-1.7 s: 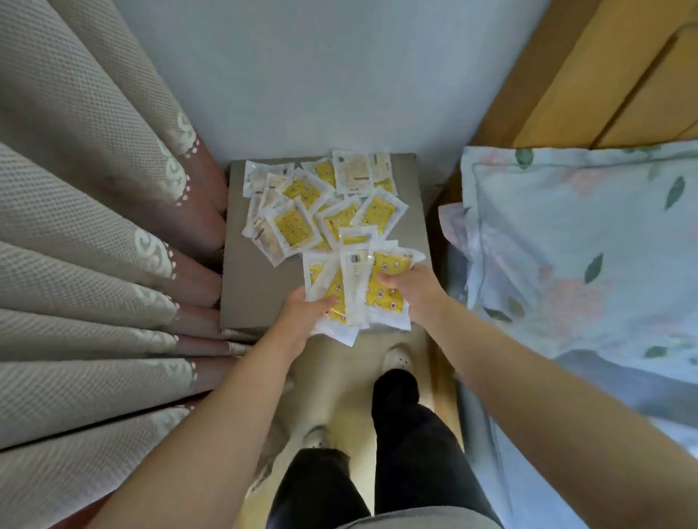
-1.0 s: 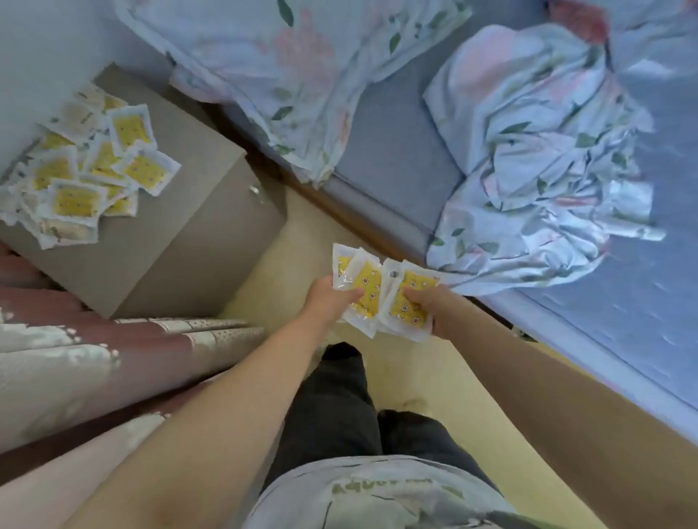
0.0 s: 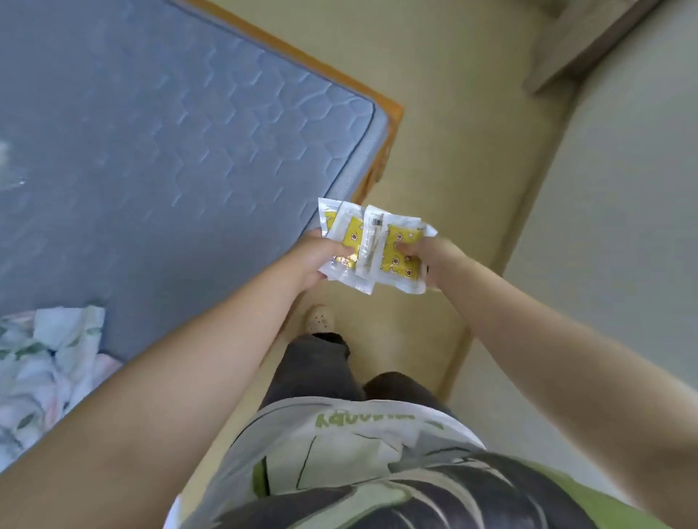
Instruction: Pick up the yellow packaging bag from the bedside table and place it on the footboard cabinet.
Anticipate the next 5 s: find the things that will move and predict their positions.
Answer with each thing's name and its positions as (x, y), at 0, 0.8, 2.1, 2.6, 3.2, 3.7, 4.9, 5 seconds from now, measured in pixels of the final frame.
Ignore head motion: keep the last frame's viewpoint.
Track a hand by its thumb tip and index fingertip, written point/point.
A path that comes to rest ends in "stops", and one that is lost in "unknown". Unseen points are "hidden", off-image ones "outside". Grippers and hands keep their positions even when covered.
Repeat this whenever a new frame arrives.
bunch of yellow packets: (347, 240) outside outside outside outside outside outside outside
bunch of yellow packets: (399, 251) (579, 22) outside outside outside outside outside outside
left hand: (350, 255)/(352, 240) outside outside outside outside outside outside outside
right hand: (396, 246)/(400, 237) outside/(579, 7) outside outside outside outside outside outside

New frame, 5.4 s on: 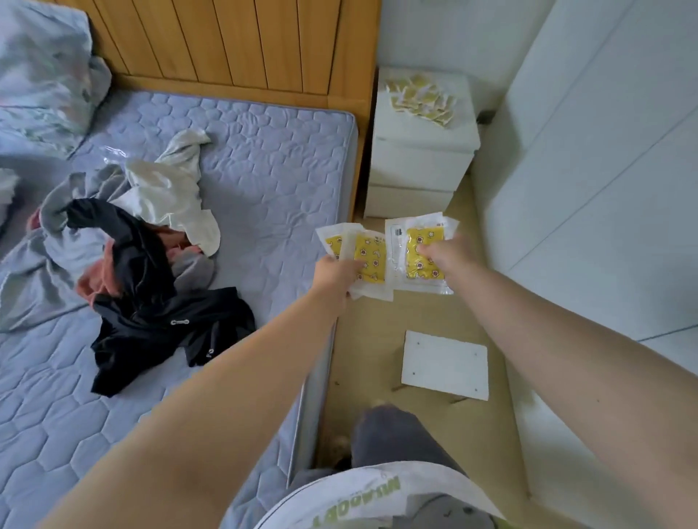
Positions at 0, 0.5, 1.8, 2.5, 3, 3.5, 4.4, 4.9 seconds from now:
bunch of yellow packets: (363, 256) (392, 124) (412, 93) (428, 49) hidden hidden hidden hidden
bunch of yellow packets: (422, 253) (435, 128) (429, 102) (441, 56) hidden hidden hidden hidden
left hand: (362, 264)/(354, 259) (389, 127)/(382, 122) (418, 99)/(414, 84) (426, 51)/(422, 38) (383, 2)/outside outside unknown
right hand: (418, 243)/(442, 236) (432, 121)/(444, 121) (431, 95)/(443, 95) (446, 49)/(452, 40) outside outside unknown

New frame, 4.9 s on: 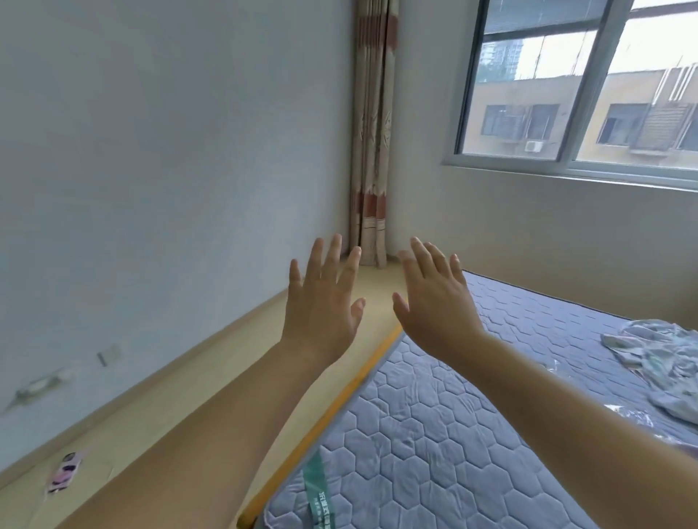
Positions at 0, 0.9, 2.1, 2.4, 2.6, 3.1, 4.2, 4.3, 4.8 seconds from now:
left hand: (362, 291)/(355, 241) (233, 201)/(237, 178) (367, 165)/(372, 154) (404, 153)/(408, 141) (430, 152)/(433, 140) (473, 153)/(476, 142) (606, 176)/(619, 167) (622, 179)/(637, 170) outside
right hand: (396, 295)/(403, 252) (247, 199)/(259, 181) (373, 163)/(384, 158) (405, 150)/(416, 150) (433, 152)/(443, 148) (477, 152)/(488, 149) (608, 177)/(623, 173) (625, 180)/(641, 176) outside

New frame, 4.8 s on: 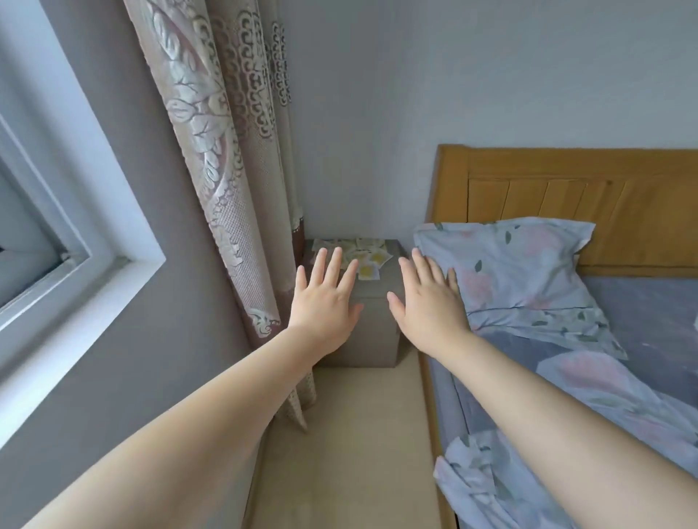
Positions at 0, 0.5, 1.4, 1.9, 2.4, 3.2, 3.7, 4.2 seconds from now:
pair of yellow packets: hidden hidden (338, 257) (338, 262) (339, 260) (341, 253) (363, 266) (361, 264)
pair of yellow packets: (369, 270) (369, 270) (366, 266) (366, 265) (378, 260) stops
left hand: (362, 298)/(353, 253) (359, 226)/(353, 205) (341, 258)/(339, 249) (343, 265)/(335, 254) (344, 264)/(335, 248) (341, 253)/(340, 252) (361, 263)/(363, 254) (362, 263)/(360, 259)
right hand: (390, 290)/(404, 255) (383, 220)/(390, 204) (364, 273)/(364, 259) (364, 266)/(367, 264) (377, 262)/(386, 253) (380, 263)/(385, 261) stops

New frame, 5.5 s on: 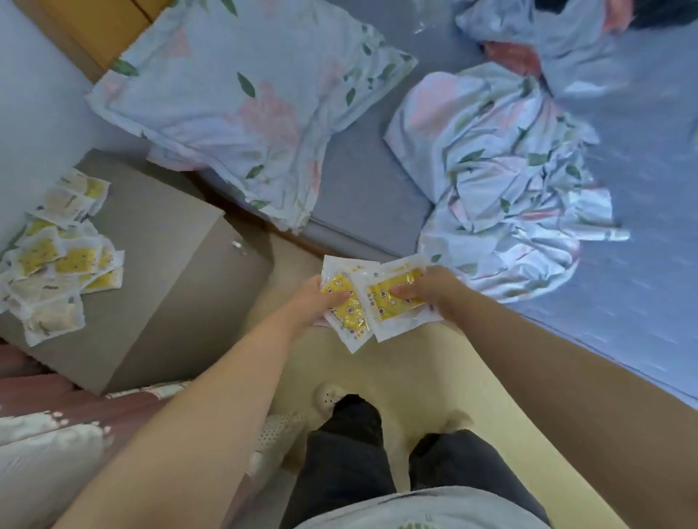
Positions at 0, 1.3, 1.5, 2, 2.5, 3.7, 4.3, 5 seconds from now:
pair of yellow packets: (347, 305) outside outside outside outside outside outside outside
pair of yellow packets: (397, 297) outside outside outside outside outside outside outside
left hand: (350, 295)/(348, 287) outside outside outside outside outside outside outside
right hand: (388, 294)/(398, 285) outside outside outside outside outside outside outside

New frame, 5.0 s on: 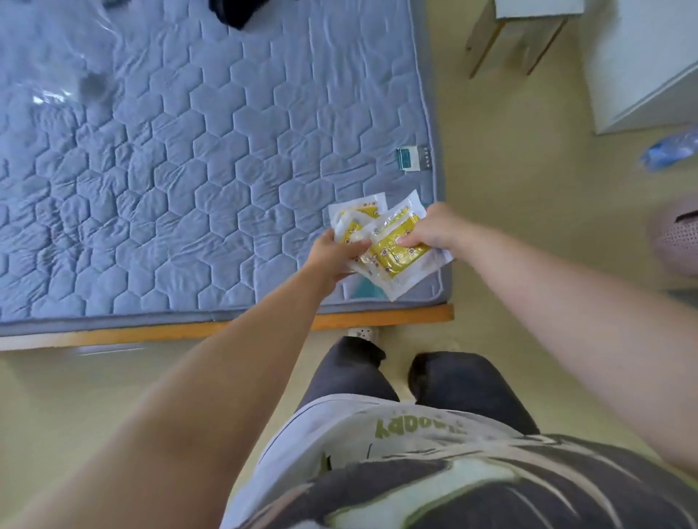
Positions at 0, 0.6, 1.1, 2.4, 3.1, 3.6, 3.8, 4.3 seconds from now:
pair of yellow packets: (356, 226) (482, 95) outside outside outside outside stops
pair of yellow packets: (398, 247) (587, 46) outside outside outside outside stops
left hand: (368, 244)/(359, 237) (527, 62)/(516, 65) outside outside outside outside outside outside
right hand: (391, 243)/(407, 232) (590, 39)/(579, 42) outside outside outside outside outside outside

